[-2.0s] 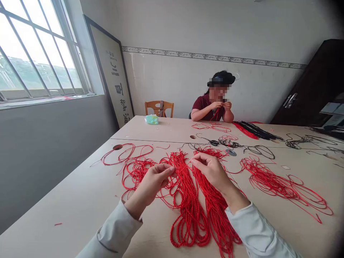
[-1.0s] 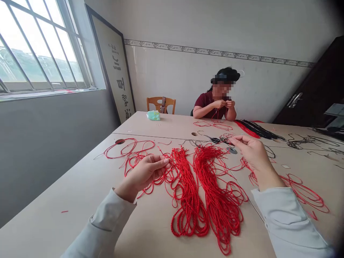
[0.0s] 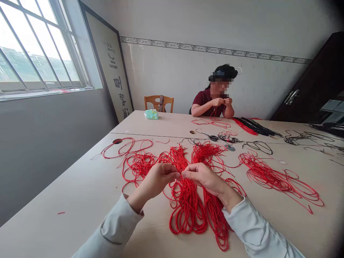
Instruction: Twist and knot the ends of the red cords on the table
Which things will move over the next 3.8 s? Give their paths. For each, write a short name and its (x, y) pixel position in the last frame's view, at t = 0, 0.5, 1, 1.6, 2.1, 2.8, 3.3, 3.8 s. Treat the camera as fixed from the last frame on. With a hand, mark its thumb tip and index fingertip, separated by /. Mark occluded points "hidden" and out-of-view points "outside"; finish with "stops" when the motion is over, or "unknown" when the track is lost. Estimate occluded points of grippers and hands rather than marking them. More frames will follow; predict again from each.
red cord: (181, 174) (179, 173) (180, 169) (180, 168) (180, 169) (180, 164) (181, 167) (179, 164)
left hand: (181, 175)/(178, 181) (183, 174)/(179, 179) (182, 170)/(178, 171) (182, 169)/(178, 170) (182, 170)/(180, 172) (176, 163)/(176, 164) (178, 169)/(179, 168) (176, 163)/(174, 167)
right hand: (181, 173)/(184, 179) (183, 173)/(181, 175) (181, 169)/(180, 169) (182, 168)/(181, 168) (181, 170)/(179, 170) (185, 166)/(185, 168) (182, 165)/(182, 168) (183, 164)/(181, 168)

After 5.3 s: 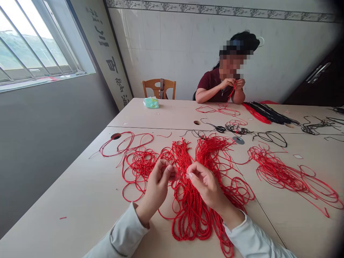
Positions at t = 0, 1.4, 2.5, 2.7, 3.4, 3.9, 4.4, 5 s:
red cord: (181, 172) (189, 174) (186, 170) (188, 169) (190, 175) (182, 177) (187, 175) (199, 176)
left hand: (173, 165)/(171, 169) (190, 176)/(186, 183) (176, 167)/(175, 172) (170, 163)/(176, 170) (189, 179)/(187, 180) (187, 179)/(184, 185) (186, 177)/(190, 186) (188, 194)/(194, 197)
right hand: (189, 172)/(190, 179) (192, 164)/(197, 171) (195, 162)/(201, 167) (197, 163)/(203, 169) (196, 164)/(201, 170) (183, 176)/(185, 178) (188, 170)/(191, 176) (205, 158)/(206, 164)

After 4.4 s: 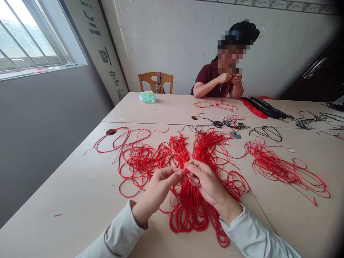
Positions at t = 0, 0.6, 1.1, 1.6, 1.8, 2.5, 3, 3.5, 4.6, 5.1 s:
red cord: (184, 170) (196, 171) (183, 171) (177, 170) (176, 170) (180, 166) (177, 169) (181, 169) stops
left hand: (183, 172)/(187, 180) (185, 188)/(191, 191) (186, 177)/(184, 181) (175, 164)/(171, 171) (172, 161)/(171, 166) (181, 166)/(177, 172) (178, 164)/(175, 170) (177, 165)/(178, 173) (181, 169)/(176, 175) (180, 170)/(175, 175)
right hand: (185, 165)/(188, 171) (202, 152)/(203, 159) (184, 167)/(185, 172) (181, 174)/(183, 181) (181, 173)/(183, 180) (184, 168)/(183, 165) (177, 176)/(178, 170) (184, 168)/(183, 170) (185, 165)/(183, 164) (184, 169)/(186, 165)

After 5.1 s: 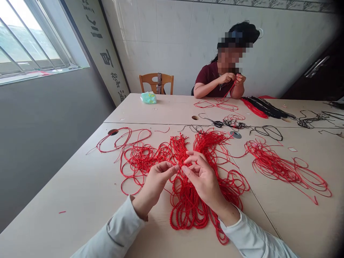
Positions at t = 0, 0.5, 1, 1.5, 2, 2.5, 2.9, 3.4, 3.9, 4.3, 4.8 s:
left hand: (180, 169)/(175, 174) (182, 169)/(181, 174) (178, 174)/(179, 177) (183, 172)/(183, 179) (182, 173)/(179, 182) (182, 169)/(180, 177) (179, 176)/(172, 182) (180, 176)/(178, 175) (180, 168)/(178, 174) (181, 169)/(179, 174) (182, 171)/(179, 175)
right hand: (184, 167)/(185, 163) (186, 163)/(186, 163) (197, 154)/(198, 155) (186, 162)/(186, 164) (190, 160)/(190, 163) (185, 163)/(185, 166) (183, 166)/(183, 170) (188, 164)/(188, 167) (190, 164)/(191, 169) stops

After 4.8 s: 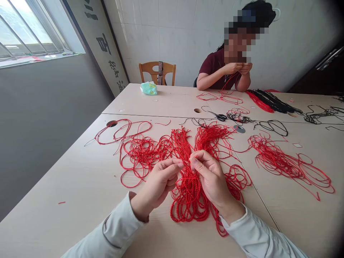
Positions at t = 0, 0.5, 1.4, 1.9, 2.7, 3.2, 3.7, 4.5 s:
left hand: (184, 165)/(181, 169) (184, 166)/(182, 168) (178, 157)/(171, 164) (176, 158)/(173, 161) (186, 166)/(185, 166) (183, 164)/(185, 165) (185, 163)/(185, 168) (187, 163)/(180, 170)
right hand: (192, 159)/(193, 164) (193, 159)/(194, 163) (183, 163)/(182, 170) (185, 161)/(184, 168) (192, 158)/(191, 163) (192, 156)/(190, 160) (192, 156)/(191, 159) (188, 161)/(187, 164)

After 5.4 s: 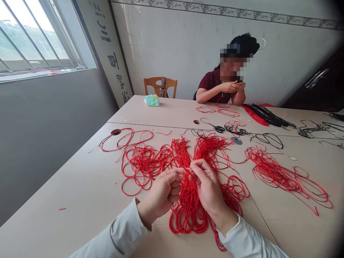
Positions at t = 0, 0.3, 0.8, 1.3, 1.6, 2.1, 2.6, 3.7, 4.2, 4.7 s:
red cord: (187, 169) (186, 166) (171, 168) (182, 171) (182, 170) (184, 173) (183, 175) (183, 170) stops
left hand: (184, 178)/(183, 174) (183, 170)/(185, 171) (171, 159)/(171, 164) (183, 170)/(181, 176) (182, 171)/(181, 176) (184, 177)/(181, 181) (184, 175)/(181, 181) (183, 171)/(180, 178) (183, 175)/(181, 173) (184, 174)/(181, 173)
right hand: (193, 165)/(193, 169) (192, 163)/(192, 167) (170, 187)/(171, 179) (185, 170)/(184, 175) (185, 168)/(183, 172) (185, 168)/(185, 175) (185, 175)/(184, 176) (185, 169)/(185, 172) stops

